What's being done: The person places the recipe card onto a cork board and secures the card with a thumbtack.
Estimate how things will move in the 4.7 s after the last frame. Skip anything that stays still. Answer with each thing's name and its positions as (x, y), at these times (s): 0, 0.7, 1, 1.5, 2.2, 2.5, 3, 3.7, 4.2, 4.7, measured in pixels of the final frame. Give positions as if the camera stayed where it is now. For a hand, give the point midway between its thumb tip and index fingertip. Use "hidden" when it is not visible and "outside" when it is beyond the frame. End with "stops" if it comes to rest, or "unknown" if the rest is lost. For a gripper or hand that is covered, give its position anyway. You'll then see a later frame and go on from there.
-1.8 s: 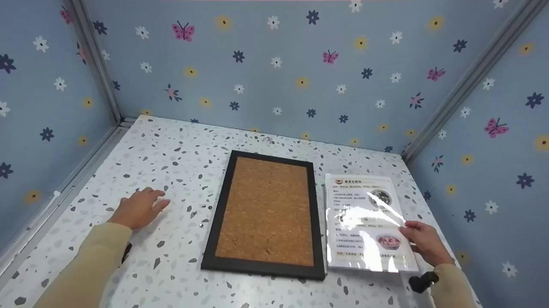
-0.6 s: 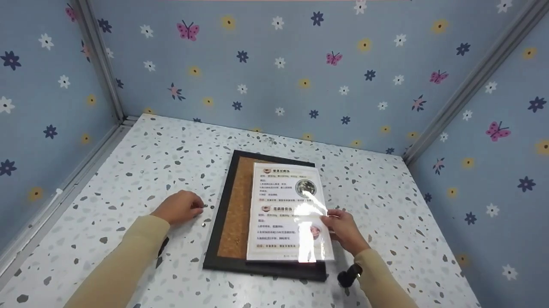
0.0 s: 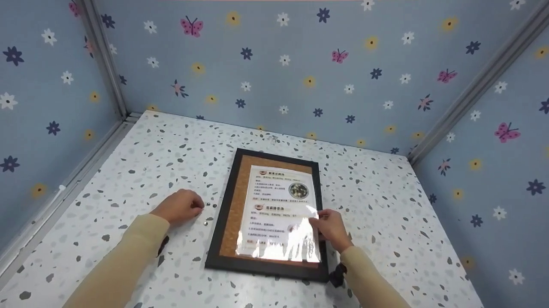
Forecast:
blue thumbtack: hidden hidden (206, 207) (206, 206) (227, 221) (231, 226) (235, 232) stops
left hand: (196, 206) (196, 205) (200, 205) (200, 204) (221, 217) (226, 224) (230, 230) stops
right hand: (306, 213) (299, 218) (299, 218) (289, 212) (280, 221) stops

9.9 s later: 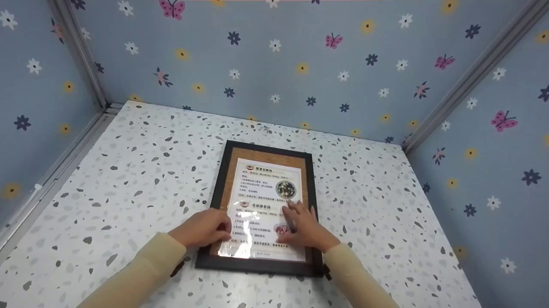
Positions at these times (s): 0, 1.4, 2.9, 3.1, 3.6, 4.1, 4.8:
metallic thumbtack: hidden hidden hidden hidden (204, 189) (216, 181) (232, 172)
left hand: (224, 233) (222, 231) (188, 194) (188, 195) (198, 188) (211, 179) (228, 171)

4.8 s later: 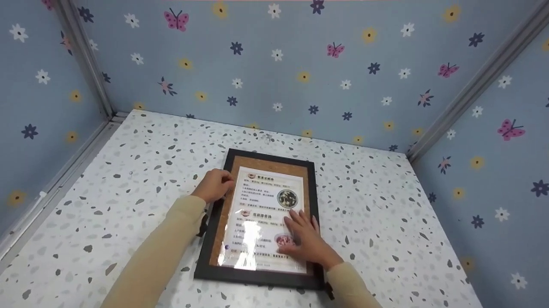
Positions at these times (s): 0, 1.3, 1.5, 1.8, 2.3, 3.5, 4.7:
metallic thumbtack: (233, 181) (244, 173) stops
left hand: (230, 179) (239, 170) (239, 170) (239, 170) (238, 171) (237, 171) (228, 180)

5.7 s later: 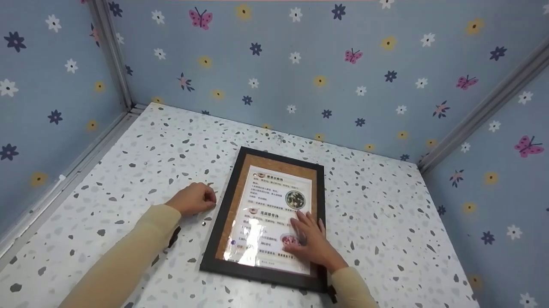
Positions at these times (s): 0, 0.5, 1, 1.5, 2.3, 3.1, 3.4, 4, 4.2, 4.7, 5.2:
metallic thumbtack: (213, 203) (215, 198) (240, 205) (253, 212) (281, 231) (302, 244) stops
left hand: (208, 202) (209, 196) (234, 203) (245, 208) (275, 229) (296, 243) stops
right hand: (281, 228) (284, 225) (284, 224) (283, 225) (288, 224) (293, 222) stops

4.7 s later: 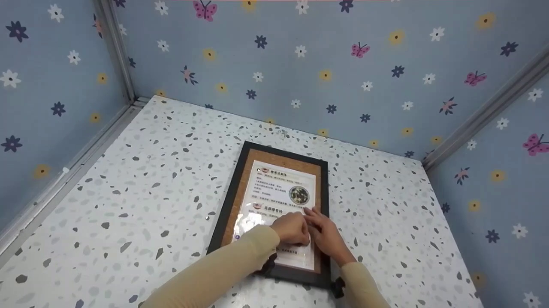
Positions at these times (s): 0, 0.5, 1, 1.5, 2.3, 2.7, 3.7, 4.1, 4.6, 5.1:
metallic thumbtack: (208, 217) (208, 217) (208, 217) (208, 217) (208, 217) (208, 217) (208, 217) (208, 217) (209, 215) (215, 207)
left hand: (298, 238) (297, 239) (298, 239) (298, 238) (299, 238) (298, 235) (216, 199) (204, 212) (201, 211) (208, 203)

